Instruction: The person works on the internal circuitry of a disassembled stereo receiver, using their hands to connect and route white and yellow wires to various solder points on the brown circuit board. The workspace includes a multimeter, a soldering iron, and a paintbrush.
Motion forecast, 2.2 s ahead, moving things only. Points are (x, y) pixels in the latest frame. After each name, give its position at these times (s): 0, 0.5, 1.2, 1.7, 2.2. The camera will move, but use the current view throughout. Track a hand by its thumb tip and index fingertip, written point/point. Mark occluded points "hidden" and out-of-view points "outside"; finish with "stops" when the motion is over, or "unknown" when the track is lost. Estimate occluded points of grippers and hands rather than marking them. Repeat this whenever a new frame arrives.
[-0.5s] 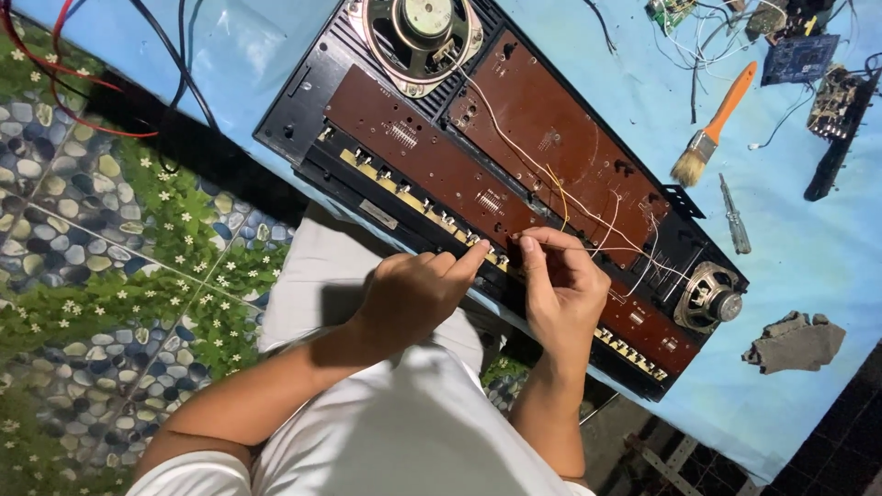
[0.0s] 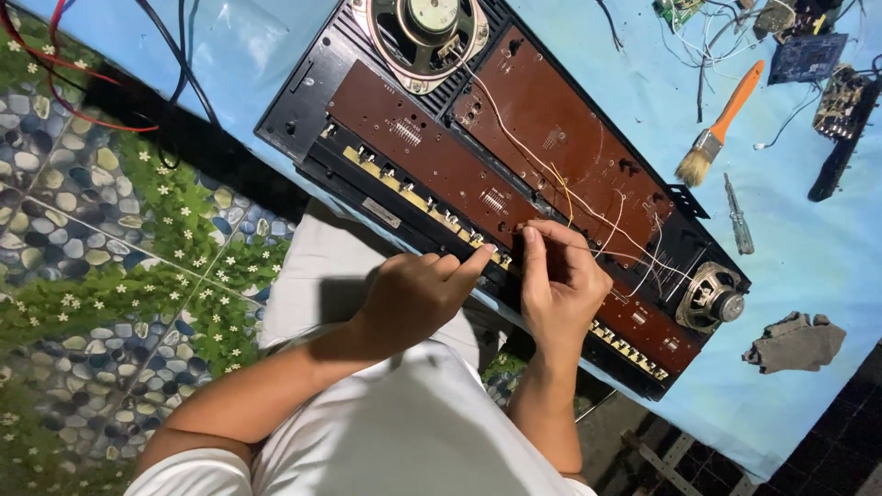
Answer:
thin yellowish wire: (604, 251) (564, 313) (527, 333) (501, 323) (526, 324)
right hand: (531, 228)/(530, 226) (520, 234)/(526, 235) (521, 236)/(526, 241) (522, 242)/(519, 243) (517, 239)/(512, 238)

